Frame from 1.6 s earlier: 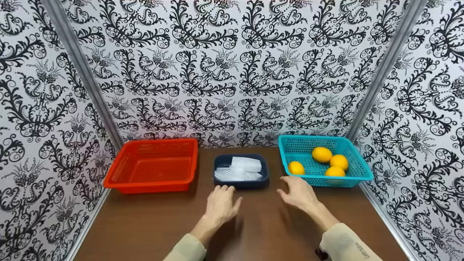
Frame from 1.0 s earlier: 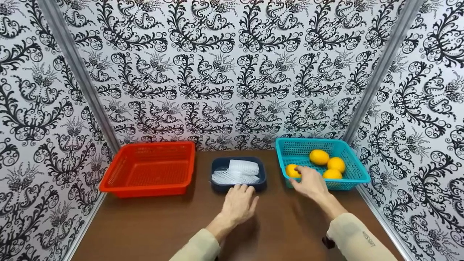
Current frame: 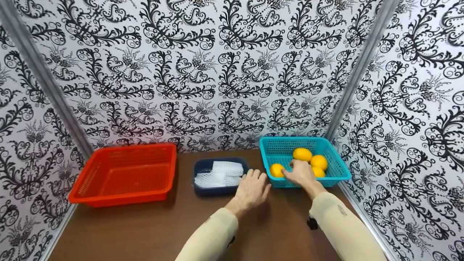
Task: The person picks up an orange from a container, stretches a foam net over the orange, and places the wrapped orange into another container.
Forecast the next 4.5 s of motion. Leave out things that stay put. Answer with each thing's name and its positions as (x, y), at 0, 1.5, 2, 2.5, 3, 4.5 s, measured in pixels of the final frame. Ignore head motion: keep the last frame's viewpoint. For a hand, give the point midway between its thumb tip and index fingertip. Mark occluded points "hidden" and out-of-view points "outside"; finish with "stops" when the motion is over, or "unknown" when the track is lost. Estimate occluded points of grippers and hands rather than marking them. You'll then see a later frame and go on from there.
orange: (277, 170) (277, 168) (276, 168) (280, 164) (278, 156) (234, 198)
left hand: (269, 183) (273, 179) (274, 179) (273, 182) (266, 180) (234, 199)
right hand: (288, 169) (279, 172) (278, 173) (281, 165) (280, 156) (237, 200)

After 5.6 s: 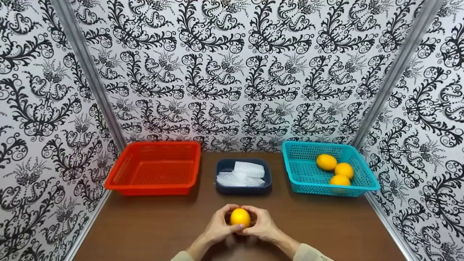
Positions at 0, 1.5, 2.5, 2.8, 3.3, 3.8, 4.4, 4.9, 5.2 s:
left hand: (244, 218) (232, 193) (227, 185) (225, 186) (226, 182) (229, 184) (226, 190) (228, 187) (226, 186)

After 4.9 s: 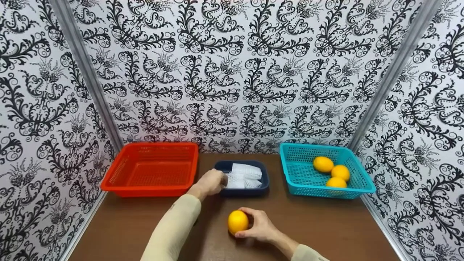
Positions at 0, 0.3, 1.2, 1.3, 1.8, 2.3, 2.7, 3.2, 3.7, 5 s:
orange: (238, 222) (238, 222) (240, 223) (239, 224) (236, 225) (214, 230) stops
white foam net sleeve: (233, 181) (233, 181) (232, 180) (232, 180) (234, 178) (233, 179) (233, 182) (235, 186) (235, 189) (238, 195)
left hand: (226, 189) (223, 187) (220, 180) (221, 178) (225, 171) (224, 173) (225, 174) (227, 176) (226, 178) unknown
right hand: (238, 224) (237, 225) (237, 224) (237, 224) (237, 224) (239, 225) (247, 200) (251, 189) stops

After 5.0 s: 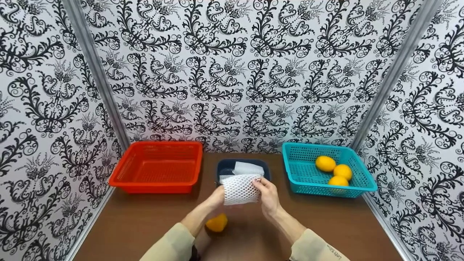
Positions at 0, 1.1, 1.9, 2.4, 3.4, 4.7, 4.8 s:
orange: (216, 222) (216, 222) (216, 222) (216, 222) (221, 218) (234, 208) (234, 206)
white foam net sleeve: (241, 189) (236, 193) (223, 203) (221, 211) (224, 213) (235, 203) (235, 202)
right hand: (251, 184) (245, 191) (234, 202) (231, 214) (234, 217) (248, 201) (248, 200)

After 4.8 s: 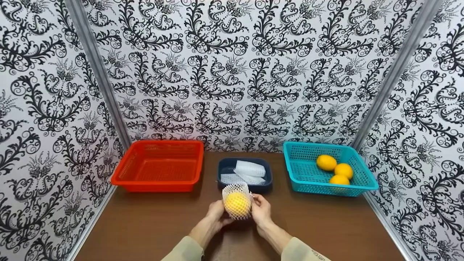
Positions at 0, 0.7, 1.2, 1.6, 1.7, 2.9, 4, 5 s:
orange: (236, 204) (234, 199) (234, 200) (237, 200) (238, 200) (243, 198) (241, 195) (238, 194)
white foam net sleeve: (236, 201) (236, 199) (234, 199) (238, 199) (238, 199) (243, 195) (241, 193) (238, 192)
left hand: (232, 203) (233, 200) (232, 199) (235, 201) (235, 201) (241, 196) stops
right hand: (250, 199) (247, 198) (250, 198) (240, 202) (240, 202) (250, 196) (249, 196) (244, 199)

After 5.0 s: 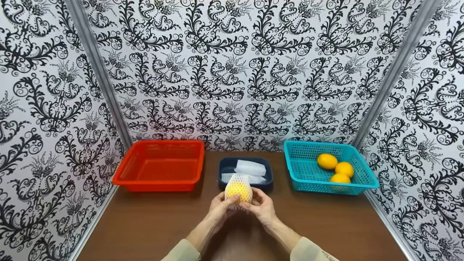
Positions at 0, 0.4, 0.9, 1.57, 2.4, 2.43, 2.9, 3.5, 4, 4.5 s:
orange: (239, 193) (230, 188) (209, 177) (188, 160) (186, 168) (186, 168) (187, 171) stops
white foam net sleeve: (239, 191) (230, 187) (209, 176) (189, 157) (188, 166) (188, 166) (189, 169) stops
left hand: (240, 195) (230, 189) (209, 177) (190, 161) (184, 167) (184, 167) (188, 172) (182, 176) (181, 177) (188, 167)
right hand: (245, 198) (240, 199) (231, 205) (219, 202) (206, 192) (205, 191) (197, 186) (197, 185) (198, 188) (212, 186)

